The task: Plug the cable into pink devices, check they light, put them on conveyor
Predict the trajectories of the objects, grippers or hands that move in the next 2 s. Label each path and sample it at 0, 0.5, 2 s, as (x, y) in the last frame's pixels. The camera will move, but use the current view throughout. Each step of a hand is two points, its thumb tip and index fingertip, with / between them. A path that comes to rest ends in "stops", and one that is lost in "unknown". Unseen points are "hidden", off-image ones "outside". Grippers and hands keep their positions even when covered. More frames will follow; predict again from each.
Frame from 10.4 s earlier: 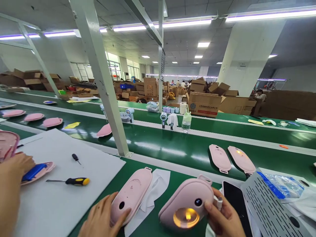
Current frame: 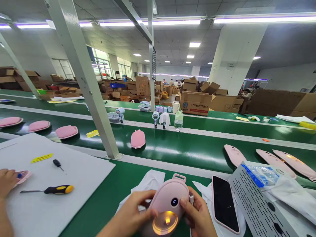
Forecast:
white charging cable: (191, 199) (203, 184) (164, 172)
pink oval device: (167, 207) (178, 188) (179, 149)
pink oval device: (138, 139) (140, 137) (116, 194)
left hand: (160, 198)/(162, 194) (140, 145)/(141, 144) (126, 190)/(131, 182)
right hand: (181, 196)/(174, 188) (194, 179)/(190, 176) (161, 169)/(161, 172)

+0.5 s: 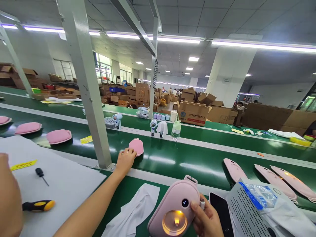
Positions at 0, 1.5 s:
white charging cable: (202, 205) (160, 189)
pink oval device: (175, 209) (178, 163)
pink oval device: (136, 147) (108, 220)
left hand: (136, 155)/(136, 154) (118, 212)/(123, 199)
right hand: (192, 199)/(188, 194) (158, 185)/(156, 188)

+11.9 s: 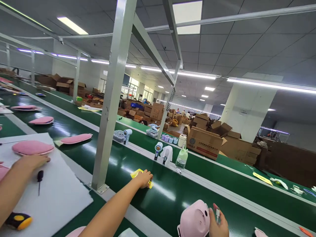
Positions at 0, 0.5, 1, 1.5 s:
white charging cable: (218, 214) (205, 200) outside outside
pink oval device: (194, 221) outside stops
pink oval device: (77, 232) outside outside outside
yellow card: (147, 183) (149, 203) outside outside
left hand: (149, 188)/(151, 181) (151, 204)/(152, 197) outside outside
right hand: (207, 206)/(212, 206) (199, 196)/(197, 194) unknown

